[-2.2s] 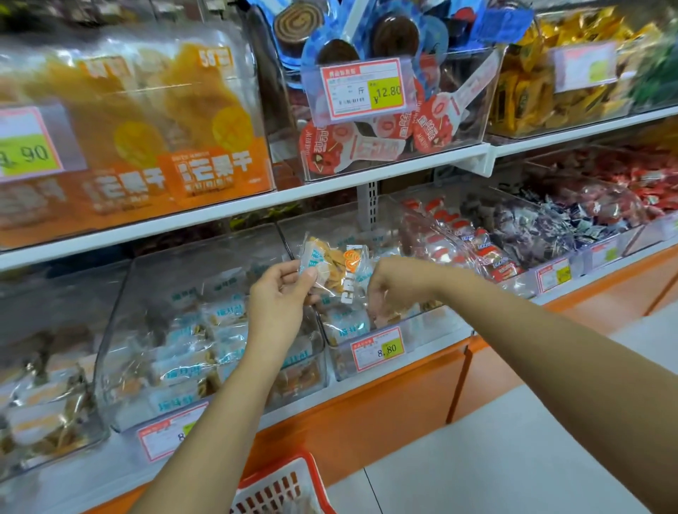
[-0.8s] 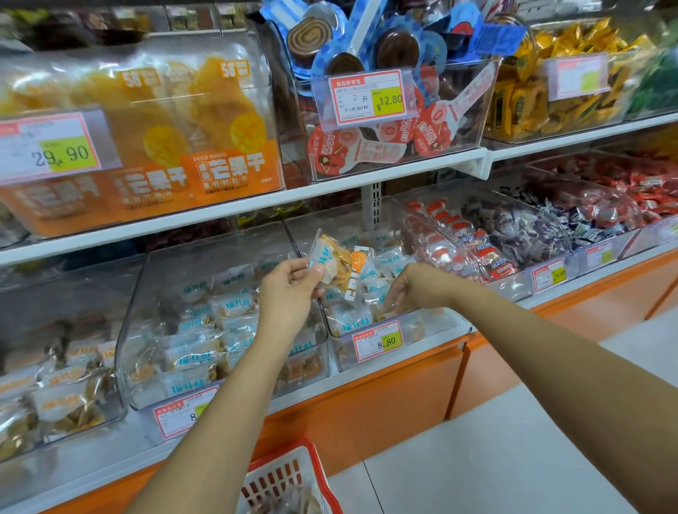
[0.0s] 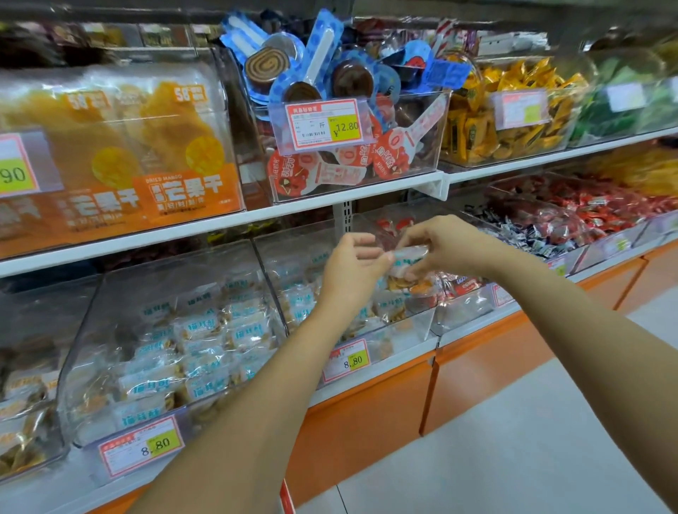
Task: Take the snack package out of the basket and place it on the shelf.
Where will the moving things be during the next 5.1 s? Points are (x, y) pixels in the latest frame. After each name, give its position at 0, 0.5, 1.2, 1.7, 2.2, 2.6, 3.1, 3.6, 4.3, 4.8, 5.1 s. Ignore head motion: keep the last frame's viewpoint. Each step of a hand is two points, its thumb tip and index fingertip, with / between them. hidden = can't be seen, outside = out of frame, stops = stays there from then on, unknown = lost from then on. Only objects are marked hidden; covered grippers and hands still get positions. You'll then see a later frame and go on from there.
clear snack packet with blue lettering: (408, 269) (389, 295) hidden hidden hidden hidden hidden hidden hidden hidden hidden
clear snack packet with blue lettering: hidden hidden hidden hidden hidden outside outside outside outside (13, 372) (208, 289)
left hand: (392, 253)/(377, 239) (364, 317)/(375, 325) (359, 314)/(370, 314) (262, 477)/outside outside outside outside outside outside outside (98, 424)/(117, 388)
right hand: (404, 278)/(397, 260) (398, 296)/(379, 277) (406, 299)/(400, 294) (315, 399)/(343, 394) outside outside outside outside outside (23, 378)/(29, 372) (217, 294)/(229, 285)

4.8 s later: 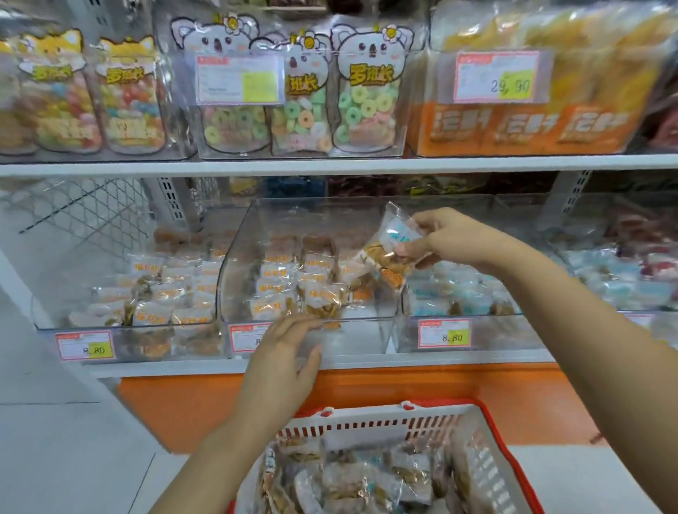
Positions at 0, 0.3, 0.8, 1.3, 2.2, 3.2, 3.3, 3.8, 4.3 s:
clear snack packet with blue lettering: (391, 247) (549, 222) (651, 237) (512, 208) (522, 221) stops
clear snack packet with blue lettering: hidden hidden hidden hidden hidden hidden hidden (511, 513) (654, 255)
left hand: (320, 342)/(326, 316) (457, 302)/(460, 281) (562, 292)/(553, 273) (552, 295)/(552, 298) (556, 289)/(547, 305) outside outside (496, 501)/(479, 494) (583, 264)/(561, 261)
right hand: (396, 253)/(399, 250) (563, 228)/(561, 224) (656, 250)/(656, 227) (517, 216)/(520, 200) (538, 208)/(547, 210) outside/(514, 496) outside/(517, 499) (555, 510)/(536, 471) (645, 269)/(632, 268)

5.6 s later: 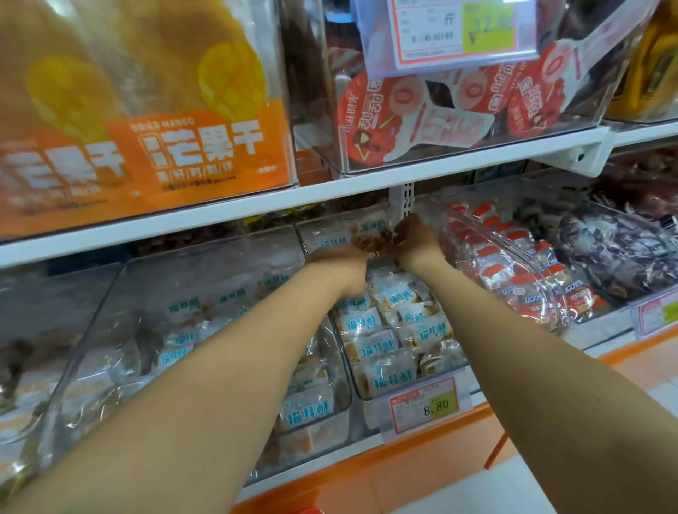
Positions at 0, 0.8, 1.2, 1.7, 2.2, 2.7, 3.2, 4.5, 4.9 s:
clear snack packet with blue lettering: hidden hidden hidden hidden outside outside (415, 477) (418, 223) (424, 244)
left hand: (357, 279)/(351, 277) outside outside outside outside outside (454, 418)/(417, 429) (369, 299)/(349, 283) (405, 287)/(387, 239)
right hand: (383, 244)/(396, 231) outside outside outside outside outside (446, 491)/(431, 427) (440, 220)/(437, 211) (434, 221)/(423, 223)

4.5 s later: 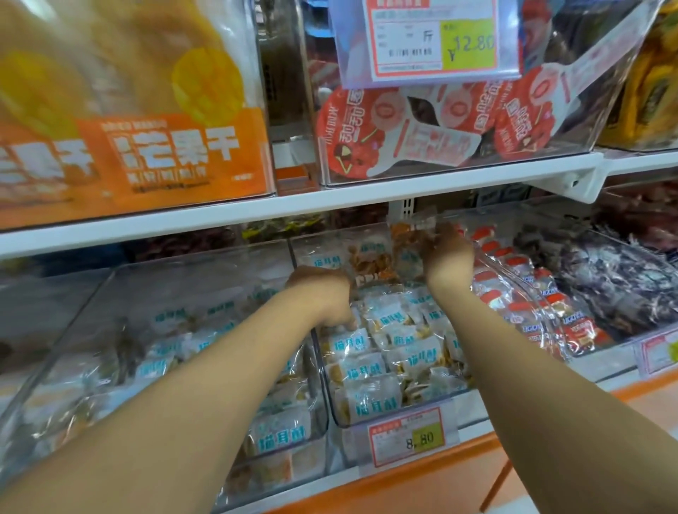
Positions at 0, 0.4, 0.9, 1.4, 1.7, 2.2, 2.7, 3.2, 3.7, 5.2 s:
clear snack packet with blue lettering: (414, 244) (417, 264) (398, 281) (424, 231) (414, 241) (414, 251) stops
left hand: (359, 319)/(340, 301) (394, 308)/(379, 258) (384, 276)/(374, 272) (354, 312)/(344, 307) (351, 317)/(341, 310) (357, 302)/(347, 302) outside outside outside outside
right hand: (436, 241)/(434, 233) (428, 242)/(417, 244) (412, 254)/(442, 263) (409, 225)/(445, 200) (407, 241)/(435, 216) (429, 277)/(426, 259) outside outside outside outside

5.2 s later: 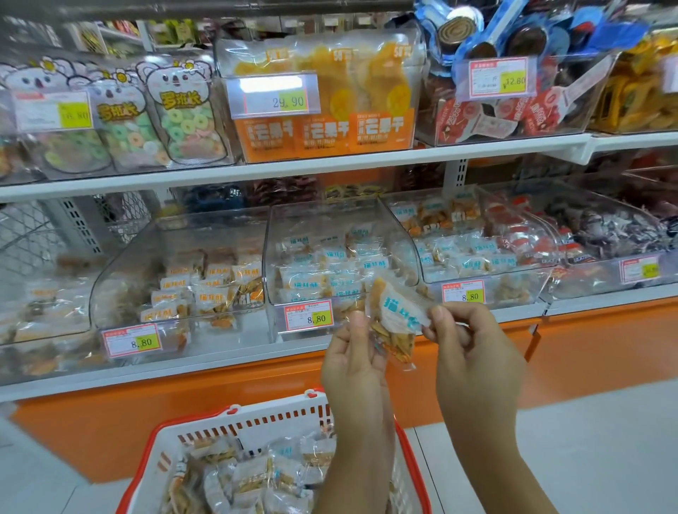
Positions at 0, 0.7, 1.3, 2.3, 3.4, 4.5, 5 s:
clear snack packet with blue lettering: (397, 318) (374, 318) (416, 253) (418, 217) (411, 220) stops
clear snack packet with blue lettering: hidden hidden hidden hidden hidden (362, 361) (436, 268)
left hand: (364, 315)/(377, 312) (332, 293)/(341, 302) (373, 229)/(377, 248) (407, 220)/(399, 227) (335, 361)/(320, 398) (327, 382)/(337, 390) (405, 250)/(406, 241)
right hand: (439, 307)/(432, 310) (408, 282)/(398, 277) (459, 213)/(449, 223) (411, 213)/(420, 214) (370, 301)/(391, 326) (387, 360)/(373, 361) (432, 272)/(436, 288)

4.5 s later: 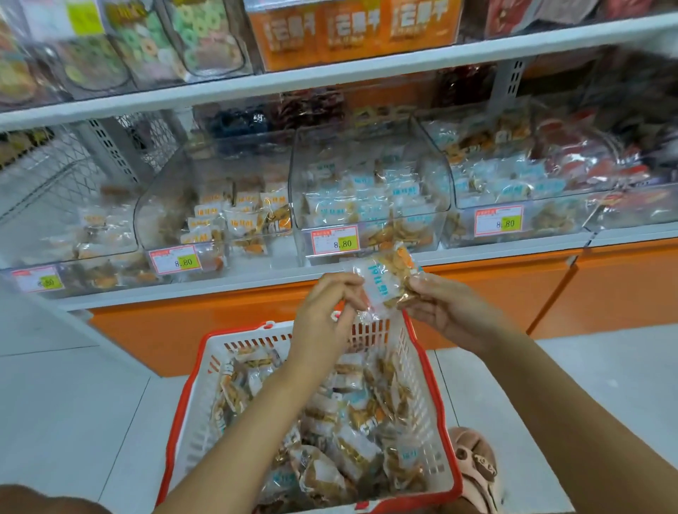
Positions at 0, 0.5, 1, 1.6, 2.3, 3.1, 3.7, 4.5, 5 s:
clear snack packet with blue lettering: (386, 282) (469, 190) (497, 126) (489, 137) stops
clear snack packet with blue lettering: hidden hidden hidden hidden hidden hidden (413, 293) (563, 120) (543, 118)
left hand: (351, 300)/(361, 307) (437, 170)/(438, 159) (453, 156)/(429, 135) (451, 157)/(429, 132) (389, 304)/(376, 329) (340, 397)/(343, 405) (371, 265)/(385, 261) (483, 159)/(476, 154) (464, 169)/(458, 149)
right hand: (411, 282)/(397, 283) (465, 193)/(468, 210) (496, 133)/(502, 137) (485, 140)/(497, 155) (404, 262)/(434, 272) (414, 396)/(414, 377) (427, 308)/(414, 287) (558, 125)/(578, 127) (548, 134)/(541, 136)

